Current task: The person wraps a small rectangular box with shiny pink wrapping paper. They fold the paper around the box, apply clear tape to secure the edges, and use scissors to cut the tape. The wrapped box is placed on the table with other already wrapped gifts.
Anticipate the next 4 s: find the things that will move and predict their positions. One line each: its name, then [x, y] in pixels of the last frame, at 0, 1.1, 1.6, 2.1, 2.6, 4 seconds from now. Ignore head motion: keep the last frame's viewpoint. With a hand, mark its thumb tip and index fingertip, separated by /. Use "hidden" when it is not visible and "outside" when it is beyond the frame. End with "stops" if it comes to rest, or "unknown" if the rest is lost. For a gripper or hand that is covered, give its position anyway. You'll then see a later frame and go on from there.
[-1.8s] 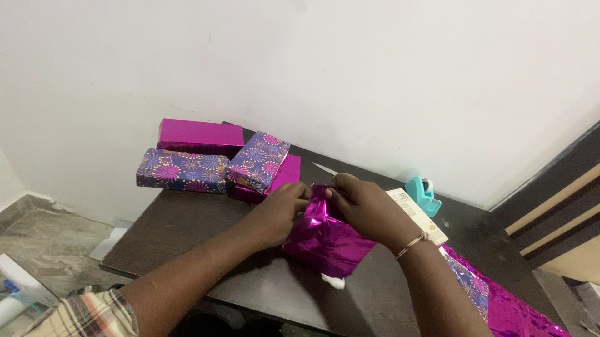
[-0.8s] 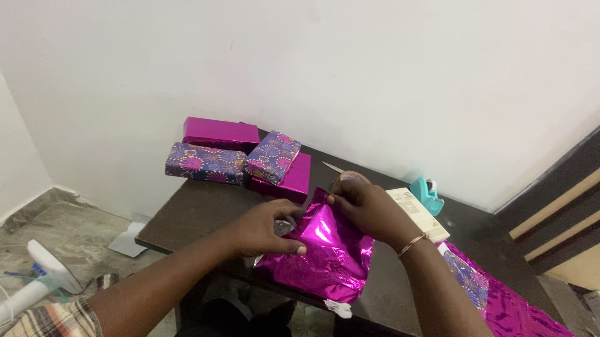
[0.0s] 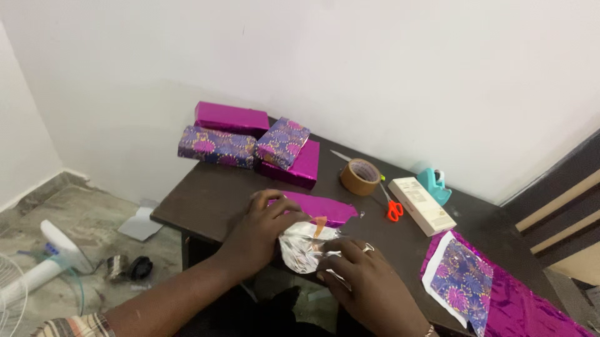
box in shiny pink wrapping paper: [314, 217] [307, 225] [302, 220] [311, 218] [311, 213] [336, 201]
left hand: [290, 236]/[305, 214] [294, 228]/[284, 191] [284, 219]/[284, 194] [303, 240]/[307, 219] [301, 232]/[302, 223] [318, 220]/[312, 212]
right hand: [323, 280]/[321, 268] [320, 200]/[320, 201] [310, 220]/[311, 205] [311, 215]/[312, 201] [323, 219]/[321, 206] [346, 227]/[347, 218]

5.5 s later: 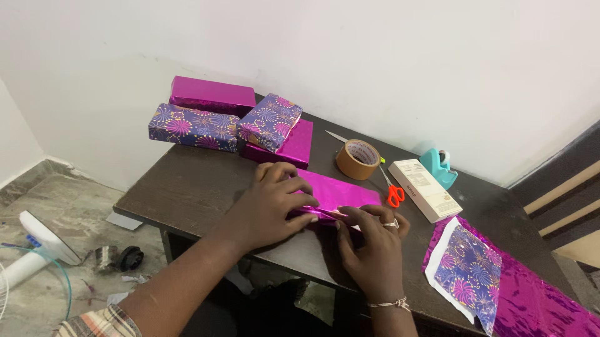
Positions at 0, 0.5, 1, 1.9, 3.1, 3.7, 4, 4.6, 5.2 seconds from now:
box in shiny pink wrapping paper: [333, 198] [334, 196] [334, 203] [332, 206] [329, 204] [324, 202] [325, 216] [323, 215] [329, 218]
left hand: [316, 222]/[313, 204] [314, 211]/[311, 201] [313, 209]/[311, 201] [312, 209]/[314, 198] [317, 200]/[311, 198] [310, 209]/[305, 197] [304, 199]/[299, 192] [295, 191]/[292, 184] [322, 235]/[321, 213]
right hand: [337, 226]/[342, 212] [342, 220]/[353, 208] [356, 216]/[365, 207] [350, 220]/[356, 220] [341, 246]/[346, 241] [342, 198]/[350, 202] [335, 196]/[351, 201] [319, 211]/[330, 187] [325, 209]/[334, 197]

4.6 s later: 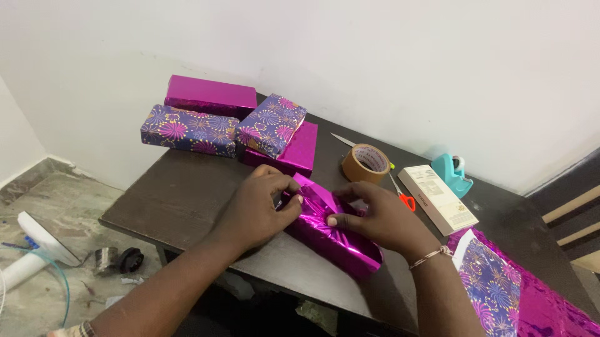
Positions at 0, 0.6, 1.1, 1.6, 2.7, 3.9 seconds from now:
box in shiny pink wrapping paper: [330, 227] [337, 231] [336, 227] [330, 227] [345, 222] [344, 220]
brown packing tape roll: [366, 165] [366, 165] [366, 165] [366, 165] [380, 163] [374, 162]
left hand: [300, 200]/[297, 192] [328, 251]/[329, 226] [325, 233]/[325, 222] [288, 187]/[286, 171] [367, 145]/[379, 174] [374, 169]/[378, 171]
right hand: [326, 223]/[338, 196] [332, 219]/[341, 207] [338, 226]/[348, 203] [336, 225]/[352, 223] [382, 188]/[391, 195] [386, 192]/[384, 183]

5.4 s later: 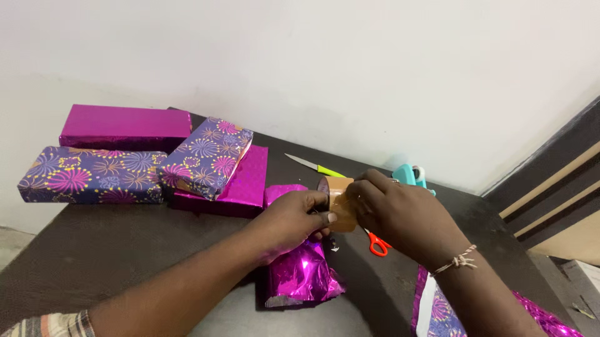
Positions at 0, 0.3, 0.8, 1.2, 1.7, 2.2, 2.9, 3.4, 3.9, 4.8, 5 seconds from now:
brown packing tape roll: [338, 204] [339, 205] [339, 211] [337, 214] [336, 212] [337, 216] [345, 230] [349, 237] [344, 238] [348, 235] [351, 236]
left hand: [336, 218]/[340, 218] [336, 219]/[341, 220] [332, 221]/[333, 224] [333, 214]/[329, 220] [333, 212]/[332, 216] [331, 208]/[328, 208] [344, 228]/[342, 200] [346, 222]/[335, 213] [344, 214]/[338, 213] stops
right hand: [356, 212]/[353, 192] [357, 210]/[348, 198] [357, 227]/[353, 201] [356, 218]/[359, 202] [349, 219]/[344, 204] [348, 218]/[354, 202] [356, 209]/[353, 152] [348, 206]/[344, 159] [382, 242]/[386, 235] [338, 266]/[343, 201] [341, 266]/[346, 201]

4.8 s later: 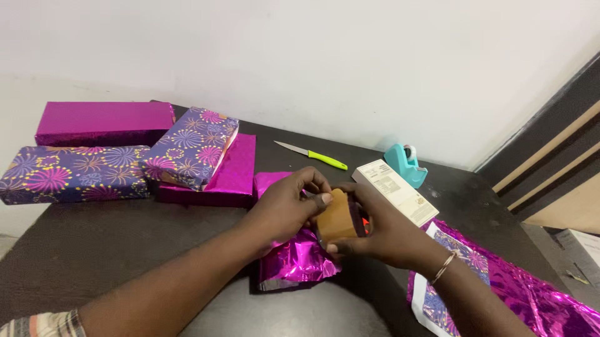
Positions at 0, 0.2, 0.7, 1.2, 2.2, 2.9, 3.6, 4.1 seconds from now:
orange-handled scissors: [366, 223] [366, 223] [366, 223] [374, 220] [383, 232] [405, 207] [373, 212] [372, 214]
left hand: [332, 199]/[327, 196] [332, 201]/[329, 198] [327, 191]/[324, 193] [326, 187]/[324, 189] [330, 189]/[328, 192] stops
right hand: [329, 250]/[332, 185] [332, 250]/[335, 185] [358, 205]/[357, 184] [378, 228]/[385, 224] [399, 232]/[380, 217] [412, 223]/[425, 224] [375, 235]/[406, 227] [377, 239]/[405, 222]

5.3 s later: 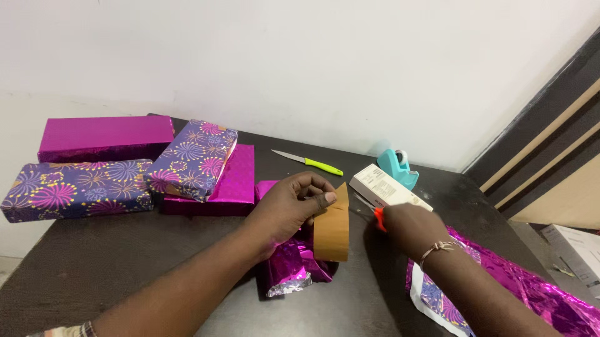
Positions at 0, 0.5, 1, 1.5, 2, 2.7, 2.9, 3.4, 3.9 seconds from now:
box in shiny pink wrapping paper: [291, 252] [289, 250] [290, 248] [294, 250] [293, 249] [294, 246] [296, 246] [307, 252] [321, 257]
brown packing tape roll: [331, 231] [330, 231] [332, 230] [339, 231] [338, 229] [354, 207] [365, 206] stops
orange-handled scissors: [377, 213] [364, 214] [365, 216] [365, 216] [365, 216] [365, 216] [365, 216] hidden hidden
cut piece of brown tape: hidden hidden [342, 189] [344, 193] [354, 180] [355, 184] [352, 185] [334, 197] [337, 202]
left hand: [334, 197]/[332, 197] [334, 195]/[332, 196] [334, 194]/[334, 194] [340, 218]/[338, 196] [341, 216]/[333, 183] [289, 149]/[313, 174] [279, 145]/[309, 173] [310, 161]/[318, 168] [306, 238]/[311, 199]
right hand: [389, 223]/[391, 226] [377, 219]/[377, 218] [347, 195]/[347, 180] [349, 191]/[356, 174] [362, 183]/[380, 168] [357, 220]/[365, 159] [325, 220]/[384, 166] [303, 235]/[360, 173] [323, 250]/[358, 169]

